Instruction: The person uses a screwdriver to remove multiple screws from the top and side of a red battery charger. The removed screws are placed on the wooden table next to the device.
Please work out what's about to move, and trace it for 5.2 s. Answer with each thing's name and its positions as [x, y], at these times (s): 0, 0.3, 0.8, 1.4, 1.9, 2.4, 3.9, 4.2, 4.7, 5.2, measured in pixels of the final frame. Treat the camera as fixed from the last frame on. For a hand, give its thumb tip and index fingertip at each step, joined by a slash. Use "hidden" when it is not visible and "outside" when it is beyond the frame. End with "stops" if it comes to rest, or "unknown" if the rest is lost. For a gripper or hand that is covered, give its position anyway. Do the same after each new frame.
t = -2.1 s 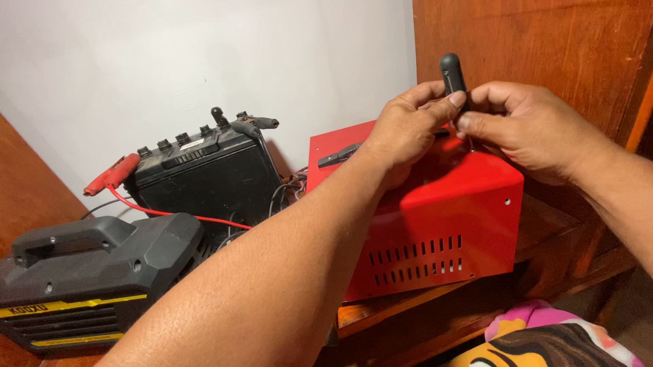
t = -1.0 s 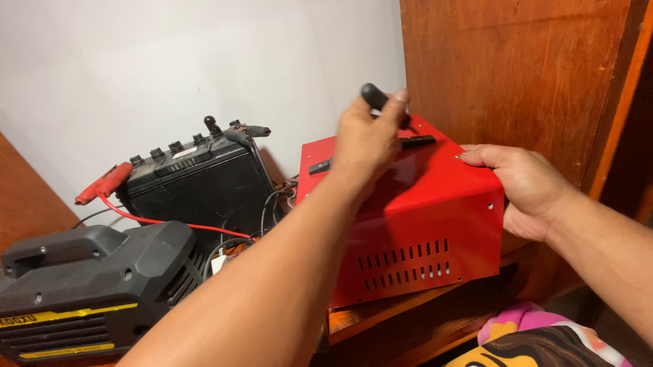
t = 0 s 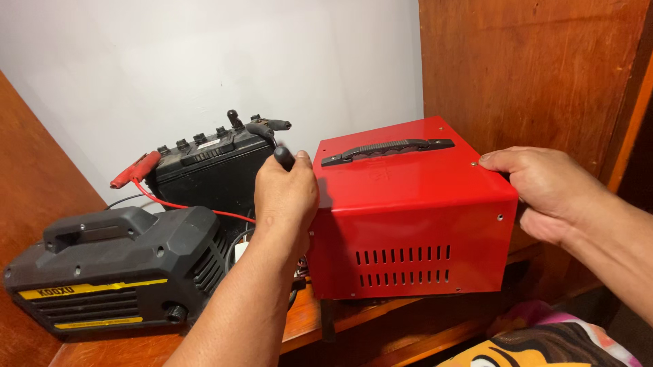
black-handled screwdriver: [286, 160] [279, 170] [283, 127] [435, 100] [456, 114] [459, 116] [490, 112] [489, 113] [477, 124] [485, 116]
left hand: [302, 156]/[309, 174] [297, 159]/[306, 176] [303, 105]/[291, 114] [456, 76]/[442, 118] [481, 92]/[468, 123] [483, 112]/[473, 127] [347, 111]/[348, 127] [346, 121]/[347, 134] [475, 88]/[472, 88] [423, 132]/[416, 131]
right hand: [483, 160]/[468, 165] [482, 165]/[468, 166] [479, 149]/[464, 161] [497, 161]/[483, 166] [496, 158]/[487, 163] [483, 152]/[470, 159] [491, 130]/[481, 133] [490, 132]/[478, 135] [482, 143]/[475, 144] [480, 136]/[479, 141]

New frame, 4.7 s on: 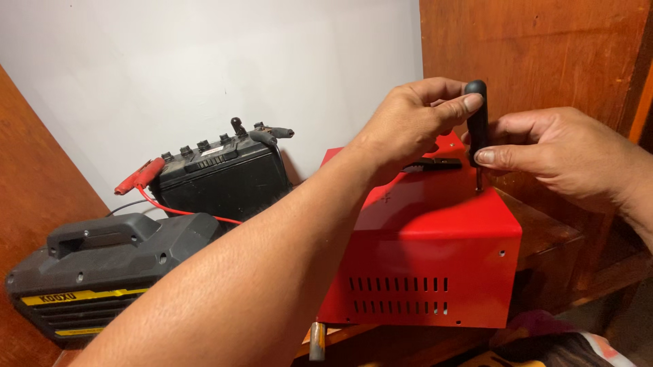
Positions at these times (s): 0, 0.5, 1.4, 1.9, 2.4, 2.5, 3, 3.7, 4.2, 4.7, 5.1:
black-handled screwdriver: [477, 135] [485, 126] [495, 128] [479, 129] [464, 135] [462, 134] [466, 135] [479, 130] [455, 140] stops
red battery charger: [412, 226] [412, 226] [412, 227] [392, 223] [392, 224] [391, 224] [394, 224] [396, 223] stops
left hand: [476, 101]/[473, 99] [423, 143]/[417, 141] [315, 193]/[311, 205] [295, 177]/[301, 195] [305, 178]/[304, 188] [308, 180]/[306, 190] [307, 183]/[309, 194] [308, 183]/[311, 194] [351, 164]/[336, 158] [449, 104]/[450, 94] [456, 109]/[449, 91]
right hand: [482, 154]/[476, 154] [480, 147]/[480, 151] [494, 142]/[482, 156] [474, 144]/[466, 156] [470, 149]/[452, 167] [467, 148]/[449, 161] [466, 151]/[449, 157] [465, 152]/[463, 153] [457, 151]/[444, 139] [457, 154]/[444, 148] [454, 158]/[451, 151]

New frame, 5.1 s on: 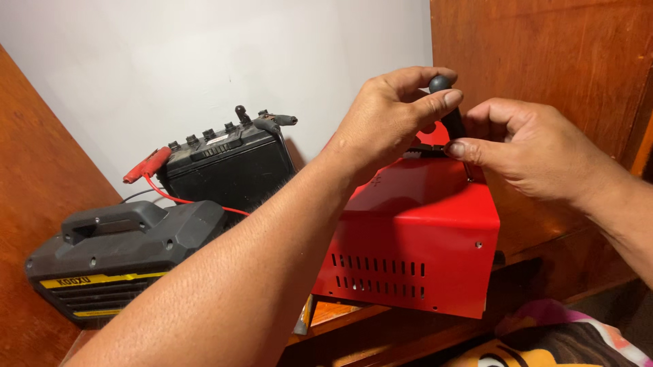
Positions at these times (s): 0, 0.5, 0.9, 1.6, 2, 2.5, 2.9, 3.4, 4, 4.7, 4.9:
black-handled screwdriver: [454, 125] [348, 93] [294, 180] [291, 164] [283, 154] [319, 140] [359, 167] [376, 161] [385, 160] stops
left hand: [457, 96]/[452, 77] [333, 76]/[327, 88] [278, 172]/[276, 186] [273, 153]/[272, 164] [266, 141]/[265, 151] [308, 117]/[302, 125] [353, 142]/[343, 151] [376, 147]/[370, 153] [392, 143]/[388, 157] stops
right hand: [457, 146]/[456, 139] [476, 112]/[464, 114] [457, 131]/[464, 122] [477, 134]/[465, 145] [471, 139]/[463, 152] [466, 142]/[513, 113] [407, 175]/[400, 178] [401, 180]/[392, 183] [473, 127]/[464, 119] [465, 131]/[454, 127] [464, 130]/[453, 128]

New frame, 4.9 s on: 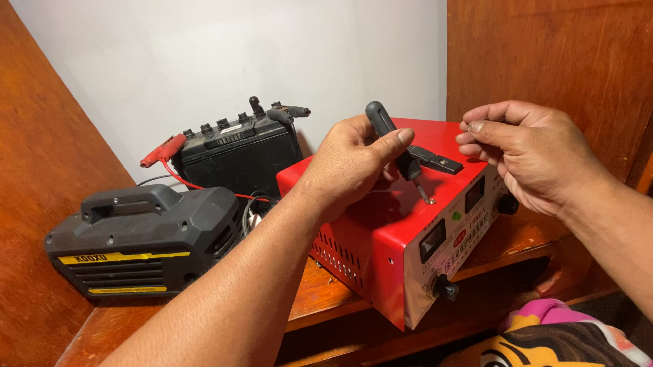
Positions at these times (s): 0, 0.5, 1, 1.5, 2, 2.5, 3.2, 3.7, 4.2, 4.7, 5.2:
black-handled screwdriver: [399, 149] [403, 146] [414, 143] [410, 144] [420, 140] [418, 143] [412, 144] [416, 149] [412, 148] [412, 149] [399, 144]
left hand: [409, 133]/[402, 150] [413, 128]/[408, 146] [429, 128]/[419, 136] [427, 128]/[416, 137] [420, 126]/[425, 132] [420, 126]/[426, 125] [422, 128]/[414, 137] [428, 131]/[420, 140] [420, 128]/[406, 139] [418, 130]/[405, 140] [406, 123]/[391, 135]
right hand: [478, 123]/[467, 121] [462, 128]/[451, 127] [444, 151]/[428, 150] [438, 158]/[420, 150] [437, 162]/[419, 159] [429, 168]/[410, 167] [421, 172]/[409, 166] [427, 178]/[418, 175] [428, 179]/[416, 172] [444, 248]/[429, 169] [420, 240]/[421, 170]

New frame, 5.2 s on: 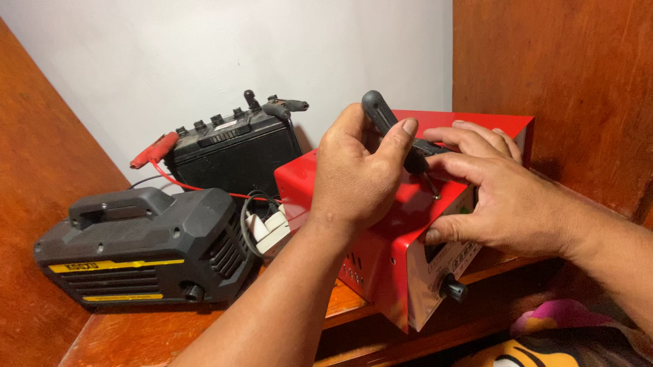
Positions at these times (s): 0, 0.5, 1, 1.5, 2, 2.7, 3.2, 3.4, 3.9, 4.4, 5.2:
black-handled screwdriver: [403, 143] [331, 151] [328, 154] [339, 146] [354, 136] [331, 135] [319, 133] [315, 123] [380, 130] [369, 136] [320, 152]
red battery charger: [408, 206] [408, 206] [416, 209] [426, 204] [438, 197] [421, 198] [413, 195] [413, 195] [417, 197] [417, 197] [422, 197]
left hand: [411, 120]/[394, 132] [334, 135]/[327, 152] [321, 134]/[318, 147] [335, 128]/[334, 146] [352, 117]/[350, 135] [329, 121]/[327, 133] [315, 123]/[316, 132] [315, 104]/[315, 115] [389, 106]/[381, 119] [375, 114]/[371, 124] [319, 130]/[316, 147]
right hand: [426, 243]/[427, 168] [460, 163]/[455, 129] [493, 127]/[513, 111] [519, 120]/[533, 106] [538, 117]/[552, 103] [508, 124]/[517, 111] [491, 125]/[500, 112] [495, 127]/[502, 120] [432, 158]/[422, 155] [429, 173]/[418, 165] [382, 215]/[409, 139]

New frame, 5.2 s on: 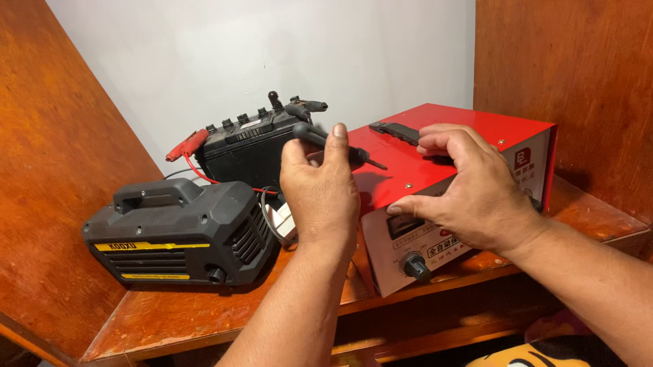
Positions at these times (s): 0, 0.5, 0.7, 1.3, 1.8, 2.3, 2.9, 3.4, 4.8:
black-handled screwdriver: [339, 147] [316, 164] [317, 163] [333, 153] [346, 146] [351, 144] [366, 134] stops
left hand: [338, 126]/[335, 142] [309, 143]/[309, 161] [316, 142]/[316, 163] [335, 133]/[329, 146] [355, 126]/[338, 138] [360, 128]/[340, 148] [273, 166]/[257, 153] [357, 113]/[357, 101] [374, 104]/[361, 112]
right hand: [395, 208]/[422, 136] [356, 223]/[391, 153] [360, 225]/[387, 168] [386, 191]/[386, 180] [381, 155]/[373, 156] [363, 160]/[358, 154] [369, 151]/[362, 153] [368, 155]/[356, 150] [372, 156]/[359, 147]

